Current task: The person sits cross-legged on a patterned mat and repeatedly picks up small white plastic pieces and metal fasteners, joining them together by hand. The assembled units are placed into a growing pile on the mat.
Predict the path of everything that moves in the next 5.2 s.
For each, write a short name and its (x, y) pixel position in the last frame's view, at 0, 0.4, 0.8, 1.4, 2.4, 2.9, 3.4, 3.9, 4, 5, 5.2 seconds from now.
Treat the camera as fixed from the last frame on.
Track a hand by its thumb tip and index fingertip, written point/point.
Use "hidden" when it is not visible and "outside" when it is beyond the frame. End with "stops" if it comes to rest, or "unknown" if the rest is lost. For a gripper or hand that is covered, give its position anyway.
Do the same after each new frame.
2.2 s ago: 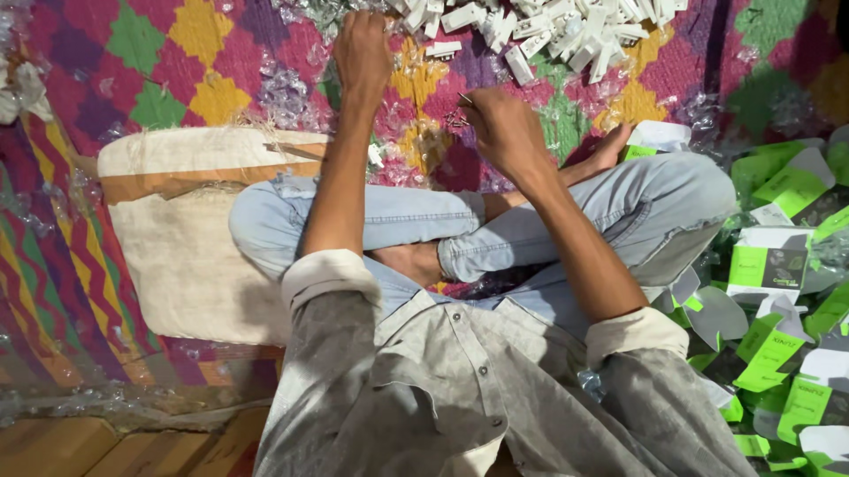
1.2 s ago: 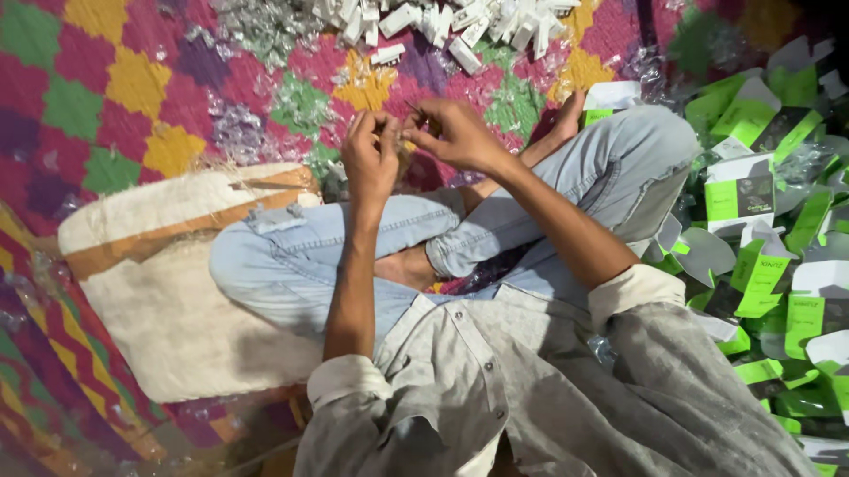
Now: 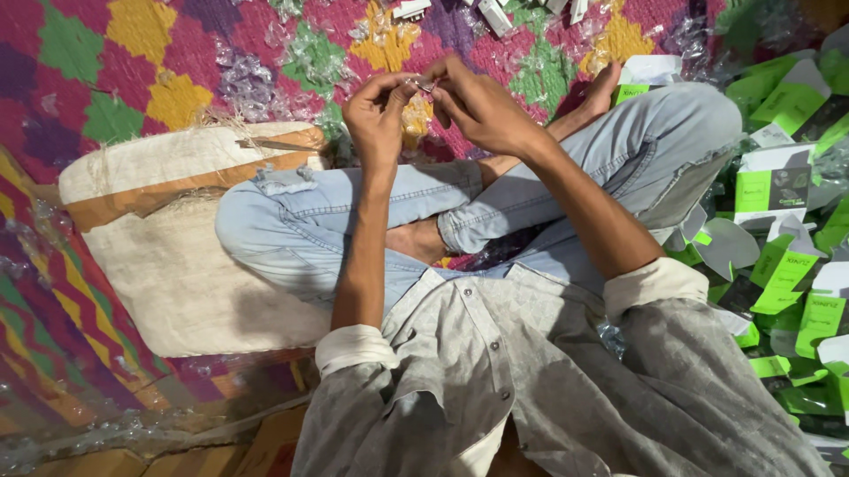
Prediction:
small screwdriver: (430, 90) (430, 89) (492, 29) (454, 67) (454, 79) (455, 84) (459, 90) (454, 91) (453, 88) (461, 58) (458, 68)
small clear plastic piece: (417, 82) (415, 88) (423, 94) (419, 91) (401, 89) (420, 99) (420, 102) (420, 105) (421, 104) hidden hidden
left hand: (413, 82)/(411, 74) (406, 85)/(406, 75) (420, 91)/(426, 89) (424, 97)/(420, 85) (399, 92)/(402, 78) (416, 100)/(416, 95) (418, 105)/(415, 104) (416, 110)/(409, 105) (418, 110)/(411, 106) (364, 102)/(349, 90) (343, 30)/(328, 11)
right hand: (431, 93)/(428, 81) (429, 95)/(438, 84) (499, 26)/(495, 53) (432, 89)/(435, 84) (476, 63)/(468, 49) (425, 104)/(424, 87) (427, 103)/(423, 93) (422, 114)/(421, 100) (426, 105)/(425, 99) (456, 62)/(457, 59) (446, 73)/(445, 68)

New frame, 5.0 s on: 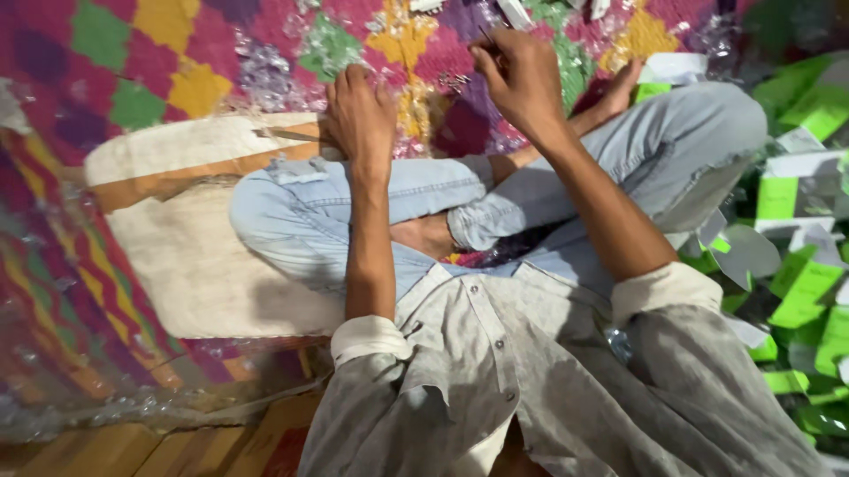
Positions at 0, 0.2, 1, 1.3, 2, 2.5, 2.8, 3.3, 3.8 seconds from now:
small screwdriver: (480, 45) (476, 56) (463, 48) (473, 72) (443, 74) (438, 82) (440, 77) (444, 82) (449, 73)
small clear plastic piece: hidden hidden (370, 22) (429, 80) (428, 69) (427, 69) (431, 72) (435, 78) (439, 72)
left hand: (381, 90)/(367, 77) (363, 16)/outside (361, 1)/outside (423, 72)/(423, 73) (424, 69)/(420, 60) (425, 69)/(424, 68) (430, 72)/(427, 67) (429, 75)/(430, 71) (438, 72)/(433, 68)
right hand: (475, 49)/(476, 46) (464, 60)/(463, 55) (452, 57)/(451, 55) (440, 73)/(438, 61) (447, 73)/(438, 58) (440, 89)/(444, 55) (441, 82)/(445, 60) (444, 87)/(454, 78) (464, 58)/(470, 51)

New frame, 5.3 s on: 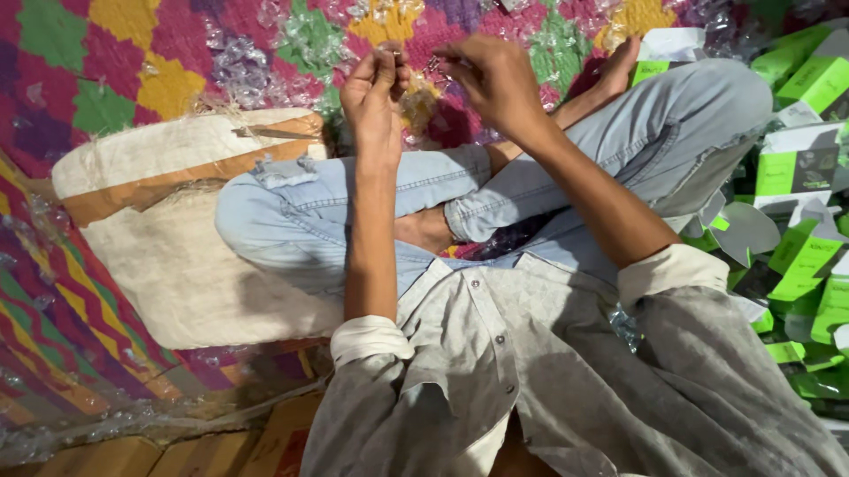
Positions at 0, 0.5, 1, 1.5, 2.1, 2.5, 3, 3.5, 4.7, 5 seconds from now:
small screwdriver: (444, 56) (469, 51) (479, 42) (466, 47) (468, 51) (465, 56) (462, 54) (457, 38) stops
small clear plastic piece: (390, 50) (420, 61) (426, 62) (424, 59) (428, 62) (426, 68) (422, 73) hidden hidden hidden
left hand: (390, 57)/(397, 46) (420, 68)/(419, 68) (425, 67)/(426, 65) (418, 64)/(419, 56) (425, 68)/(426, 64) (419, 70)/(422, 70) (421, 73)/(428, 79) (353, 64)/(351, 60) outside outside
right hand: (443, 71)/(438, 50) (435, 62)/(430, 46) (449, 46)/(450, 51) (436, 61)/(431, 47) (436, 59)/(435, 50) (431, 71)/(428, 64) (432, 79)/(436, 69) (460, 50)/(460, 39) (457, 51)/(466, 50) (442, 48)/(443, 36)

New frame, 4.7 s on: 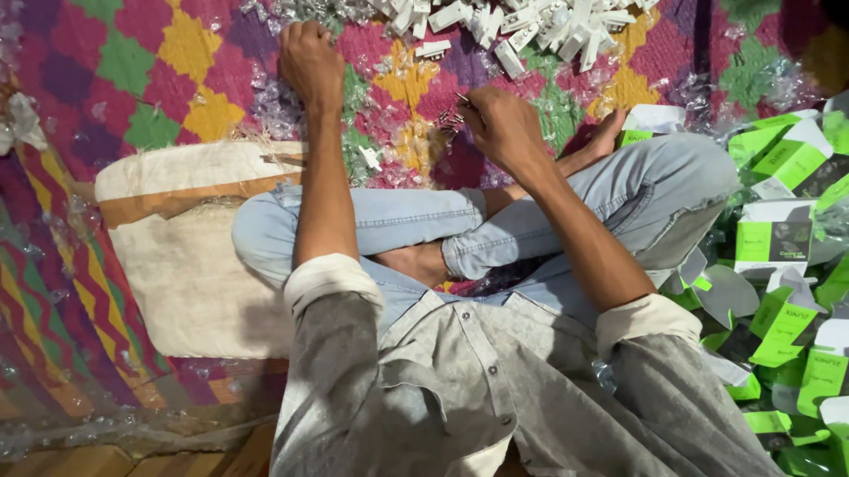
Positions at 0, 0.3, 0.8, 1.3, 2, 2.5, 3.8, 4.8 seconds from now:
small screwdriver: (464, 98) (465, 101) (445, 116) (454, 109) (433, 126) (434, 121) (444, 124) (432, 126)
small clear plastic piece: hidden (380, 63) (427, 130) (435, 118) (423, 115) (425, 120) stops
left hand: (323, 24)/(320, 18) (380, 57)/(382, 55) (419, 129)/(413, 126) (427, 121)/(424, 119) (417, 117)/(415, 112) (420, 119)/(415, 112) (425, 128)/(424, 124) (417, 123)/(419, 114)
right hand: (463, 110)/(471, 111) (450, 107)/(452, 98) (437, 132)/(446, 122) (440, 116)/(440, 126) (438, 129)/(435, 111) (437, 127)/(447, 120) (445, 130)/(445, 117) (437, 135)/(447, 120)

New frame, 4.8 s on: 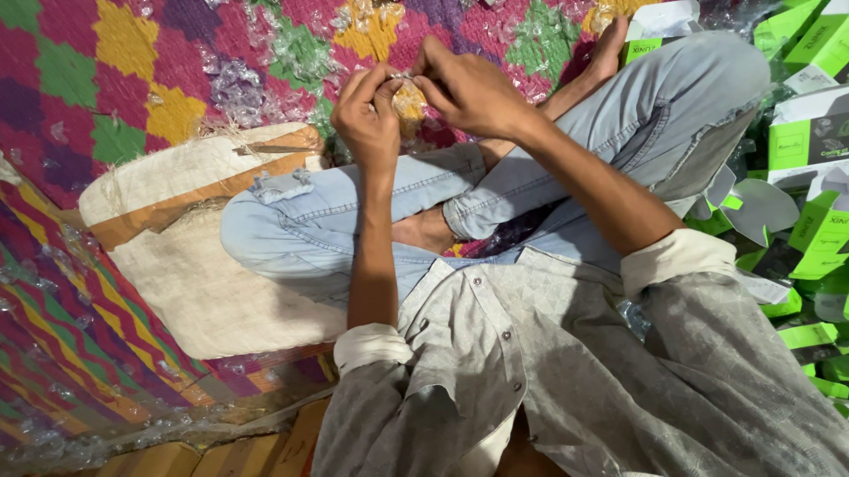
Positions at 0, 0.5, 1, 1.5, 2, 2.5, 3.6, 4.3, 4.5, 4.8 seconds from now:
small screwdriver: (409, 77) (425, 59) (442, 41) (436, 54) (430, 68) (446, 62) (442, 59) (445, 50) (452, 42) (445, 49)
small clear plastic piece: (401, 77) (406, 84) (412, 71) (393, 83) (384, 68) (410, 78) (414, 76) (416, 72) stops
left hand: (392, 76)/(392, 64) (402, 84)/(401, 78) (414, 76)/(410, 70) (378, 75)/(378, 73) (377, 73)/(383, 61) (408, 79)/(407, 73) (411, 73)/(413, 84) (371, 69)/(380, 72) (357, 60)/(365, 64) (414, 66)/(407, 66)
right hand: (416, 86)/(423, 66) (432, 32)/(438, 29) (417, 64)/(423, 59) (432, 93)/(421, 94) (424, 82)/(416, 62) (418, 82)/(411, 66) (422, 71)/(420, 67) (437, 54)/(435, 62) (428, 59)/(433, 58) (421, 67)/(427, 60)

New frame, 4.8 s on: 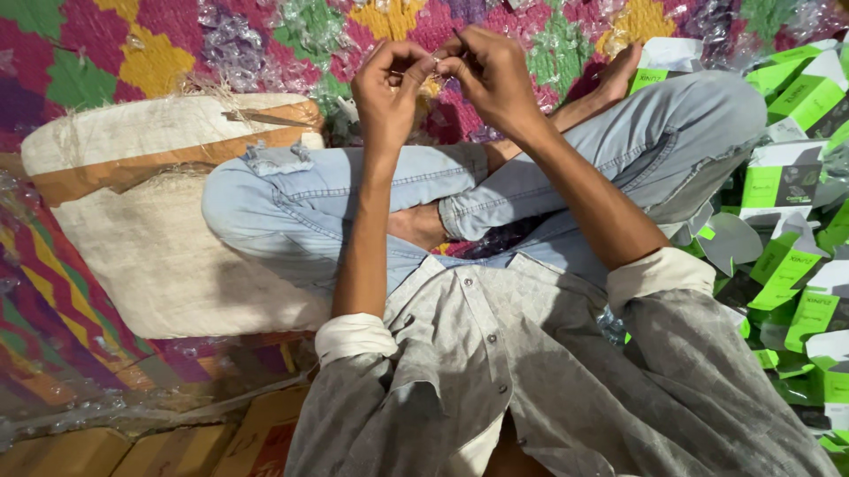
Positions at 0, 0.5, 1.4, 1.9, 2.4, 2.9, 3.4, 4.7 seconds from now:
small screwdriver: (464, 46) (455, 50) hidden hidden (460, 11) (435, 46) hidden (447, 54)
left hand: (431, 58)/(424, 57) (424, 59)/(416, 65) (349, 50)/(350, 41) outside outside (419, 49)/(416, 45) (424, 29)/(420, 28) (427, 41)/(420, 38)
right hand: (438, 60)/(444, 54) (443, 56)/(445, 58) (483, 16)/(474, 4) (491, 8)/(482, 3) (458, 26)/(453, 15) (430, 66)/(433, 53) (434, 33)/(442, 38) (450, 68)/(444, 41)

